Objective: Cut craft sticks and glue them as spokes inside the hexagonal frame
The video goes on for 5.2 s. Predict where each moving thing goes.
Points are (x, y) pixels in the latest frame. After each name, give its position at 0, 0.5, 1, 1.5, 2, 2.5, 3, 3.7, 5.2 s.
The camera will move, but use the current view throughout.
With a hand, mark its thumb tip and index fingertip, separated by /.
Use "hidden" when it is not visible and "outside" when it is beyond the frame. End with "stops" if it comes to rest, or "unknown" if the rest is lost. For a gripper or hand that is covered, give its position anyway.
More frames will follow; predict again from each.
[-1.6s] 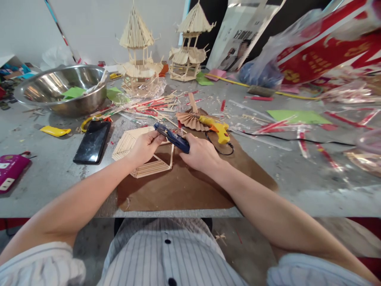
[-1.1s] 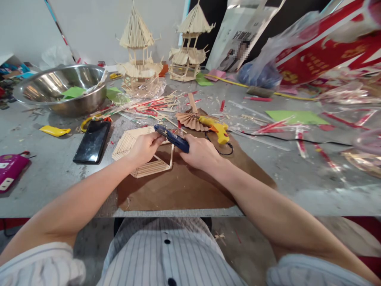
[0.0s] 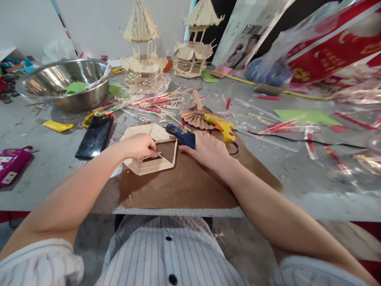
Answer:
blue-handled cutters: (184, 137) (184, 139) (186, 138) (187, 138) (187, 138) (192, 142) (192, 142) (190, 149) (209, 126)
yellow hot glue gun: (221, 125) (221, 125) (221, 125) (221, 125) (221, 125) (219, 121) (221, 118) (197, 123) (193, 141)
short wooden craft stick: (152, 156) (153, 158) (153, 159) (153, 158) (152, 158) (152, 159) (154, 150) (155, 151) (151, 126)
left hand: (156, 156)/(154, 157) (157, 160)/(155, 159) (157, 159)/(156, 161) (156, 159)/(155, 161) (156, 159)/(155, 160) (157, 158)/(155, 159) (155, 154)/(154, 155) (156, 154)/(154, 155) (153, 123)/(150, 125)
right hand: (180, 147)/(195, 139) (181, 147)/(195, 139) (183, 145)/(196, 139) (184, 146)/(196, 138) (184, 146)/(195, 136) (212, 120)/(221, 119) (221, 123)/(232, 118) (193, 133)/(191, 132) (179, 150)/(185, 147)

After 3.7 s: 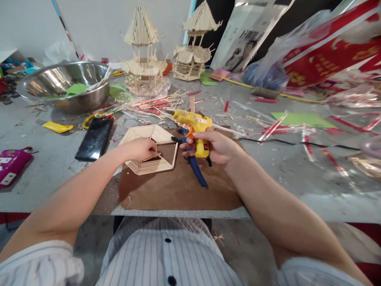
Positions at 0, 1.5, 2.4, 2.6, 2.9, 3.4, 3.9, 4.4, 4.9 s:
blue-handled cutters: (189, 151) (208, 128) stops
yellow hot glue gun: (196, 126) (192, 143) (192, 143) (192, 143) (192, 142) (192, 141) (194, 140) (196, 137) (202, 129)
short wooden craft stick: (155, 153) (151, 128) (152, 128) (152, 128) (152, 128) (152, 128) (153, 128) (155, 128) (159, 128)
left hand: (156, 156)/(154, 157) (153, 125)/(150, 127) (154, 126)/(150, 127) (154, 126)/(150, 127) (154, 126)/(150, 127) (154, 125)/(150, 127) (156, 126)/(151, 128) (158, 128)/(153, 130) (163, 135)/(160, 136)
right hand: (193, 135)/(191, 134) (179, 152)/(185, 148) (179, 151)/(186, 149) (179, 151)/(187, 149) (180, 151)/(189, 149) (180, 150)/(190, 149) (181, 151)/(187, 146) (182, 148)/(184, 139) (185, 140)/(187, 132)

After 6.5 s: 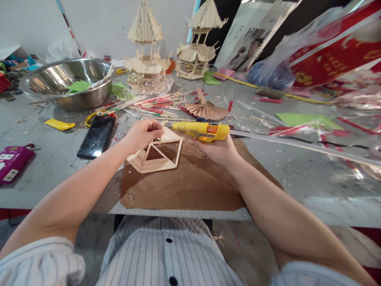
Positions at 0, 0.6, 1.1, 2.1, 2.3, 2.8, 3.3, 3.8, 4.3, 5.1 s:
short wooden craft stick: (161, 126) (161, 127) (157, 154) (155, 157) stops
left hand: (164, 132)/(161, 133) (164, 133)/(161, 134) (159, 154)/(159, 154) (158, 158)/(158, 158) (158, 158)/(158, 158) (157, 158)/(158, 159) (157, 159)/(158, 160) (158, 159)/(158, 159) (156, 159)/(158, 159) (153, 160)/(159, 161)
right hand: (186, 142)/(188, 133) (186, 142)/(188, 133) (189, 138)/(197, 135) (187, 141)/(191, 135) stops

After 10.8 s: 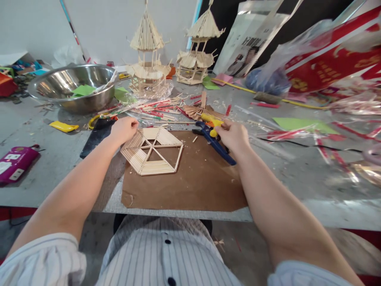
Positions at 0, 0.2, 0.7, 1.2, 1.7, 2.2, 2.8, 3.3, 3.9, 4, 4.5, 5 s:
blue-handled cutters: (212, 139) (212, 139) (208, 133) (206, 128) (205, 131) (204, 133) (204, 134) (203, 134) (209, 138) stops
short wooden craft stick: hidden hidden hidden (151, 114) (159, 147) (157, 157) (156, 159) (156, 157) (138, 123) (139, 123) (140, 120) hidden
short wooden craft stick: hidden hidden hidden hidden hidden hidden hidden hidden hidden hidden (164, 120) (160, 149)
left hand: (137, 126)/(138, 126) (138, 125)/(139, 125) (145, 118)/(144, 117) (145, 118)/(146, 119) (157, 148)/(157, 148) (155, 158)/(156, 159) (155, 160)/(157, 162) (155, 160)/(158, 161) (138, 125)/(139, 121) (137, 125)/(138, 121) (138, 125)/(139, 121) (148, 127)/(149, 126)
right hand: (215, 128)/(216, 130) (210, 127)/(214, 127) (210, 125)/(212, 119) (207, 128)/(206, 123) (200, 132)/(197, 127) (198, 135)/(195, 131) (198, 135)/(194, 131) (197, 136)/(193, 132) (179, 125)/(177, 127) (173, 125)/(171, 127) (166, 124)/(166, 126) (165, 147)/(162, 149)

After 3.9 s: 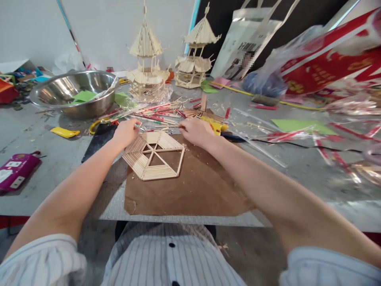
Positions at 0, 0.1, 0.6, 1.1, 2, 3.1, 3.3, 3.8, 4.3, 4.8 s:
short wooden craft stick: hidden hidden (165, 124) (162, 153) (163, 151) (161, 164) stops
left hand: (139, 129)/(141, 126) (138, 130)/(140, 126) (140, 129)/(141, 125) (150, 132)/(151, 130) (159, 164)/(160, 165) stops
right hand: (180, 129)/(178, 131) (174, 129)/(172, 131) (167, 128)/(167, 129) (167, 152)/(164, 153) (167, 153)/(168, 154) (167, 163)/(167, 163) stops

